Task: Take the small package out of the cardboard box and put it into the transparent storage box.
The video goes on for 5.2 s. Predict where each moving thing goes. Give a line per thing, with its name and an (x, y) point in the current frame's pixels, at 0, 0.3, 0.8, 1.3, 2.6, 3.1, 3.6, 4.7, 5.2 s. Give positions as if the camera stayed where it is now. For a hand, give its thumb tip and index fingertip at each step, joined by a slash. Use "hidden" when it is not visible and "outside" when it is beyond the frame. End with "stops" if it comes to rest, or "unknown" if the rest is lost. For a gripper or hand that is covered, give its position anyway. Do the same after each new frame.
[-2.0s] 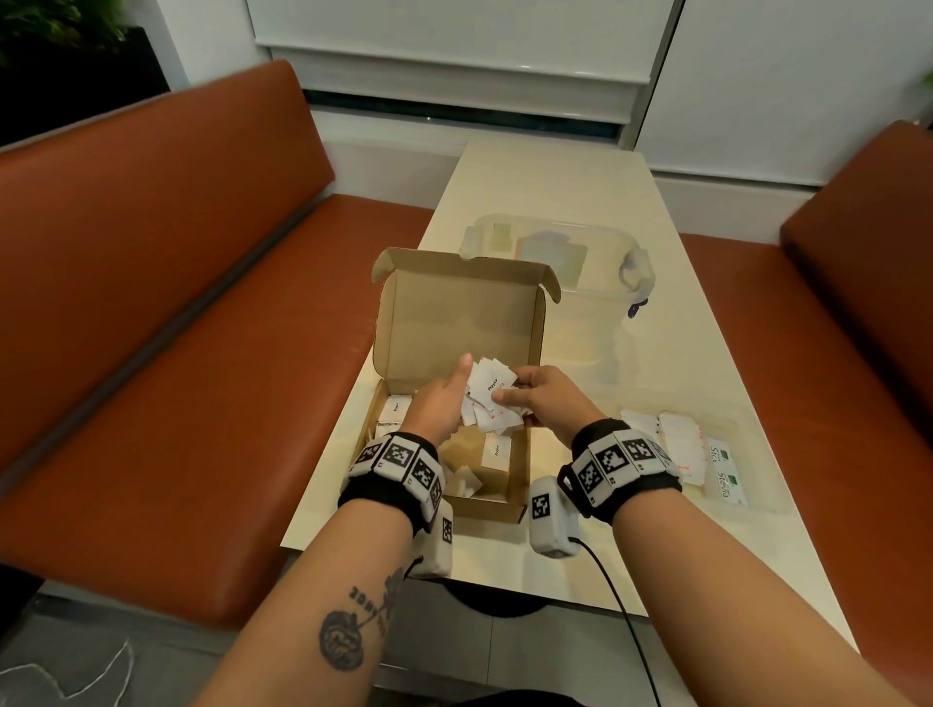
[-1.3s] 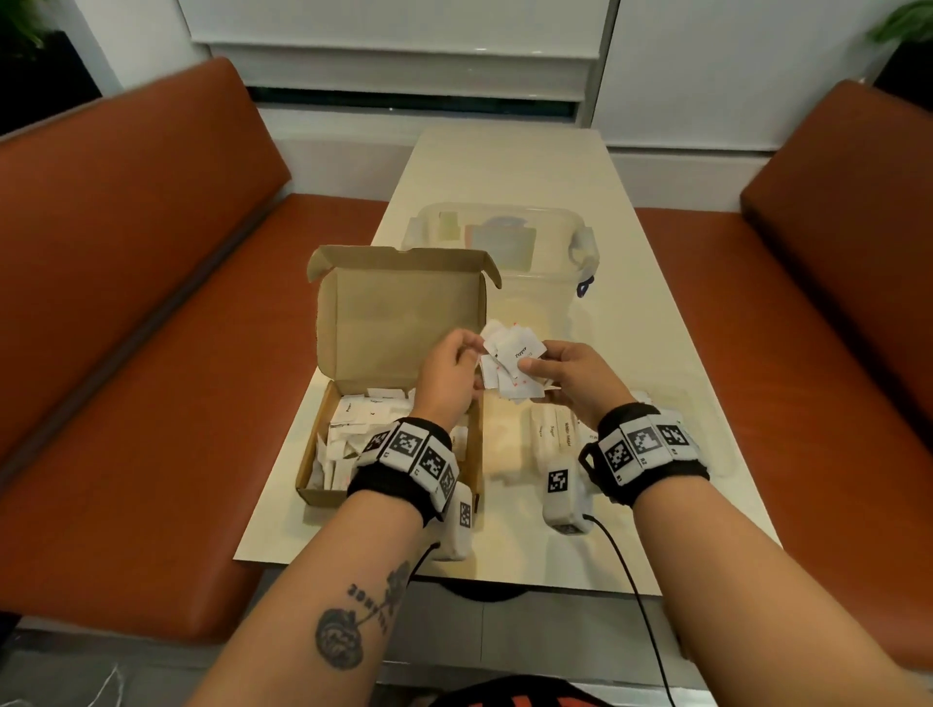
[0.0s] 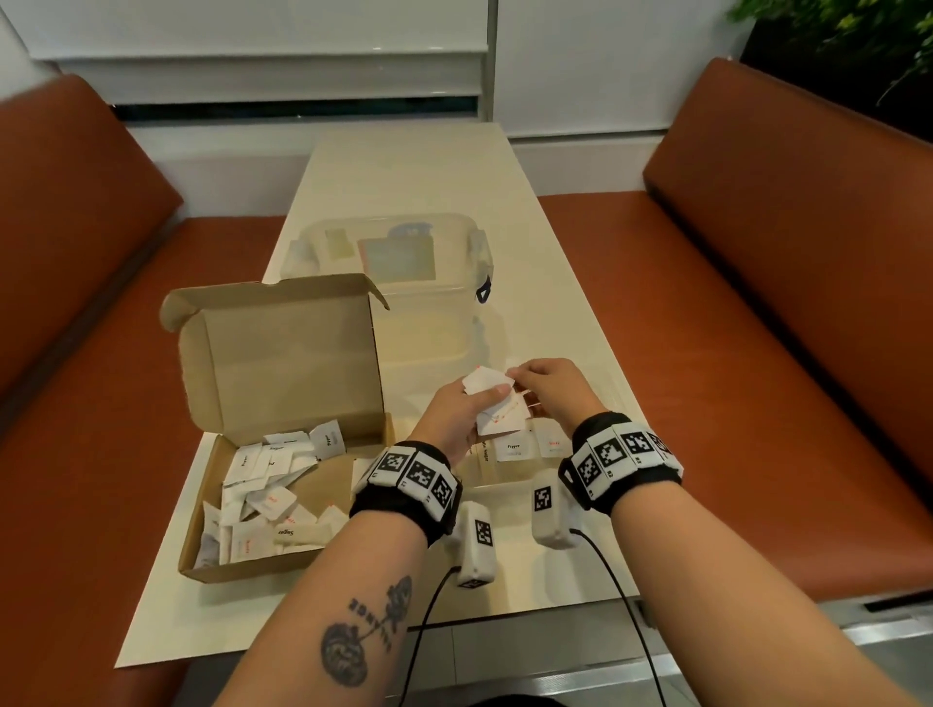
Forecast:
bunch of small white packets: (494, 399) (480, 391) (469, 372) (462, 369) (457, 390) (481, 384) (475, 379) (435, 373) (438, 375)
narrow white stick packet: hidden (532, 352) (531, 334) (507, 349) (502, 351) (501, 339) (493, 338) hidden hidden
left hand: (507, 389)/(509, 382) (490, 382)/(493, 372) (477, 362)/(476, 349) (477, 363)/(478, 352) (464, 384)/(463, 374) (494, 383)/(492, 375) (489, 377)/(487, 373) (437, 357)/(435, 355) (441, 360)/(440, 355)
right hand: (510, 370)/(507, 384) (541, 343)/(537, 354) (529, 338)/(528, 329) (501, 345)/(519, 326) (495, 328)/(517, 349) (494, 323)/(507, 347) (482, 355)/(490, 356) (489, 414)/(482, 412) (481, 419)/(475, 422)

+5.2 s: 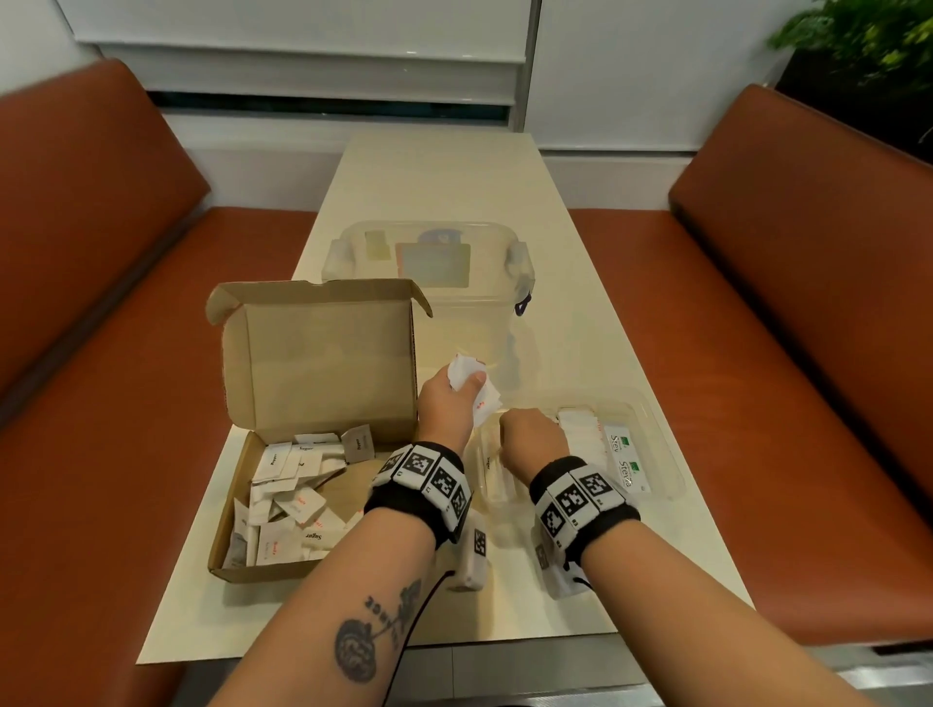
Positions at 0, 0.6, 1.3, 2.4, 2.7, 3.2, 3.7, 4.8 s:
bunch of small white packets: (474, 386) (494, 386) (550, 387) (540, 381) (529, 406) (518, 417) (493, 404) (502, 410)
small white packet: hidden hidden hidden hidden hidden hidden (549, 420) (541, 444)
left hand: (479, 371)/(476, 366) (500, 370)/(501, 360) (542, 369)/(552, 360) (552, 375)/(550, 360) (544, 401)/(548, 389) (530, 399)/(532, 399) (505, 386)/(504, 382) (511, 393)/(514, 390)
right hand: (514, 434)/(507, 436) (547, 386)/(535, 394) (575, 379)/(559, 387) (547, 383)/(554, 373) (542, 406)/(529, 374) (538, 412)/(533, 401) (567, 417)/(551, 408) (540, 455)/(544, 452)

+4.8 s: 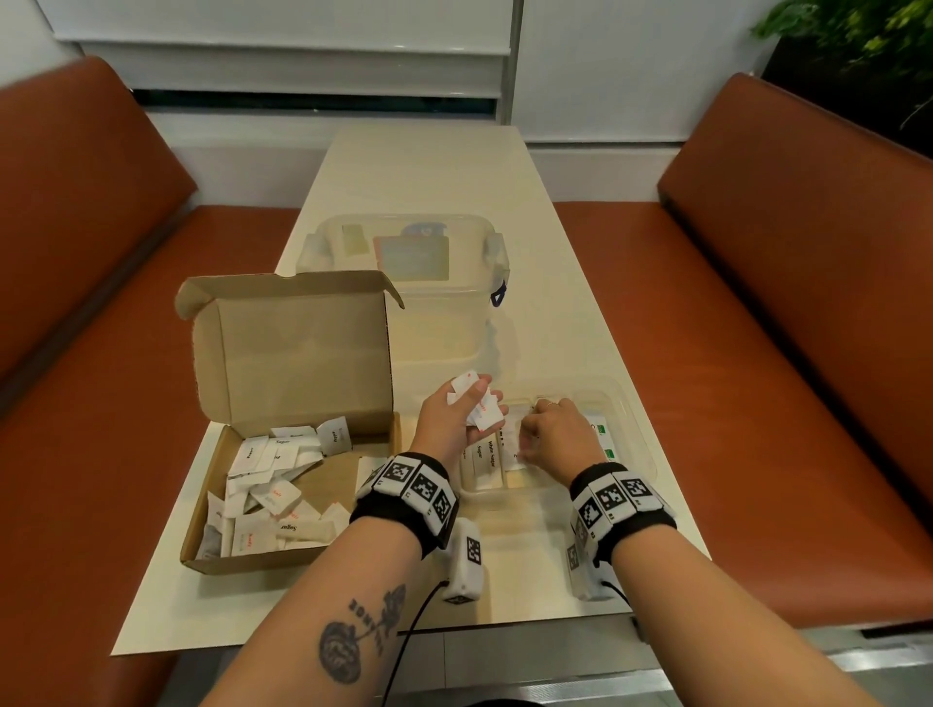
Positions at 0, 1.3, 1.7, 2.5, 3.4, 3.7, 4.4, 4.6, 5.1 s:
bunch of small white packets: (477, 399) (480, 400) (480, 399) (480, 400) (491, 408) stops
small white packet: (518, 433) (539, 404) (561, 448) (558, 446) hidden hidden hidden hidden hidden
small white packet: hidden hidden hidden hidden (511, 393) (521, 413) (563, 444) stops
left hand: (485, 382)/(488, 380) (485, 379)/(494, 383) (484, 379)/(493, 381) (487, 381)/(495, 384) (486, 387)/(497, 389) (505, 389)/(512, 392) (500, 396)/(500, 394) stops
right hand: (516, 444)/(521, 441) (547, 396)/(548, 395) (563, 436)/(561, 437) (562, 450)/(566, 444) (512, 390)/(513, 392) (518, 405)/(521, 379) (568, 435)/(568, 436) (558, 444)/(558, 443) (563, 447)/(569, 443)

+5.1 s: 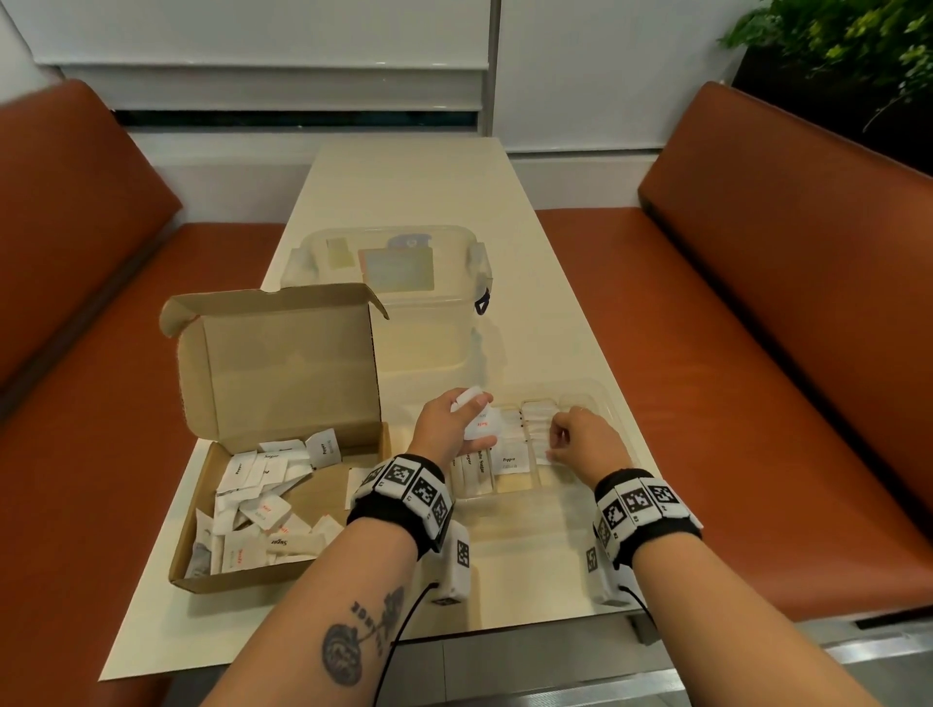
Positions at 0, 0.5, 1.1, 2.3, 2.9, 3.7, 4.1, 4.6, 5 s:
small white packet: hidden hidden (506, 416) (549, 453) (545, 451) hidden hidden hidden hidden
right hand: (551, 450)/(556, 446) (484, 415)/(500, 413) (512, 391)/(508, 395) (546, 451)/(545, 446) (547, 463)/(546, 448) (512, 418)/(529, 417) (489, 421)/(503, 412) (511, 430)/(517, 429) (510, 421)/(514, 423)

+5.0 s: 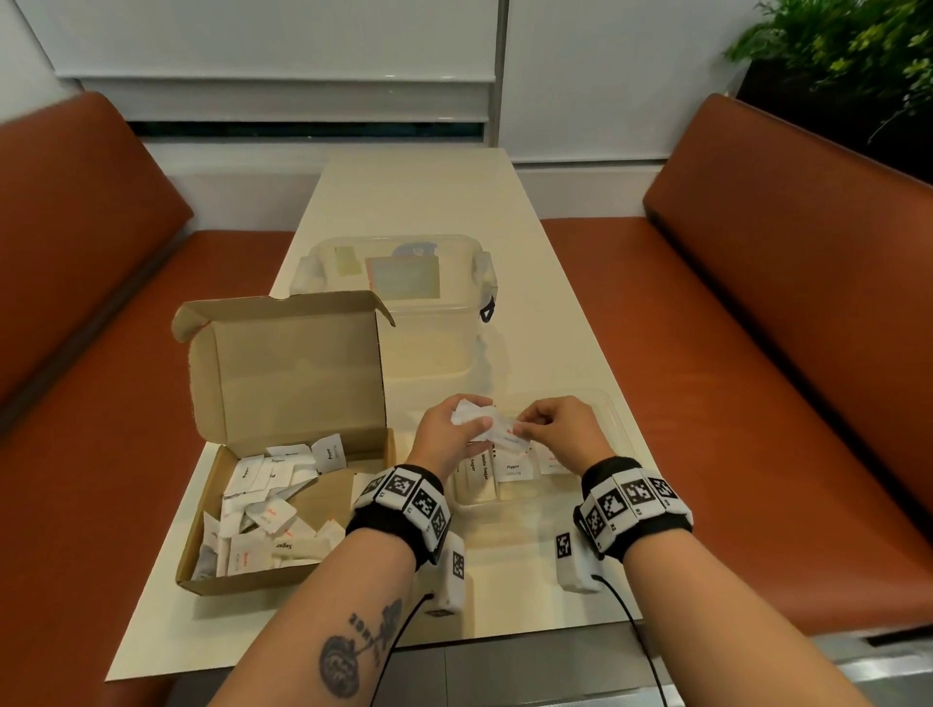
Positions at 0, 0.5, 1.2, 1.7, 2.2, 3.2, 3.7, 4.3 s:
bunch of small white packets: (474, 420) (466, 417) (468, 418) (469, 418) (479, 423) (497, 428) (495, 435) (488, 427)
small white packet: (507, 433) (530, 449) (551, 460) (550, 457) hidden hidden hidden hidden
small white packet: hidden hidden hidden hidden hidden (515, 402) (528, 426) (552, 464)
left hand: (488, 421)/(492, 406) (479, 414)/(481, 402) (479, 416)/(482, 403) (482, 417)/(483, 404) (498, 411)/(495, 408) (517, 423)/(516, 410) (514, 434)/(511, 423) (504, 419)/(505, 411)
right hand: (514, 428)/(517, 430) (523, 441)/(525, 443) (552, 456)/(555, 456) (553, 461)/(558, 456) (486, 427)/(489, 407) (515, 404)/(525, 413) (533, 415)/(534, 414) (559, 457)/(563, 456)

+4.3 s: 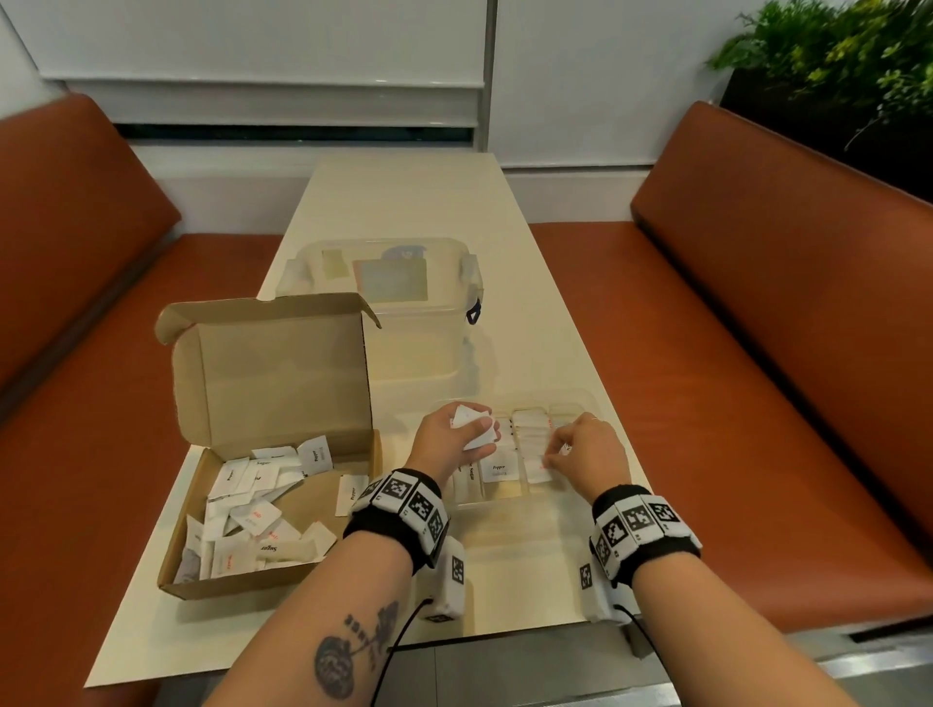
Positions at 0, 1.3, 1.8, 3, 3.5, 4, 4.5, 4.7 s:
small white packet: hidden hidden (498, 426) (536, 462) (533, 462) (532, 460) hidden hidden
left hand: (490, 419)/(490, 411) (495, 424)/(493, 417) (477, 409)/(497, 414) (487, 425)/(489, 424) (484, 424)/(486, 422) (488, 418)/(489, 424) (471, 418)/(492, 417) (472, 413)/(495, 406)
right hand: (545, 457)/(549, 456) (500, 430)/(507, 425) (502, 422)/(499, 420) (541, 455)/(539, 455) (543, 459)/(539, 457) (534, 446)/(535, 443) (486, 441)/(505, 429) (495, 434)/(507, 428)

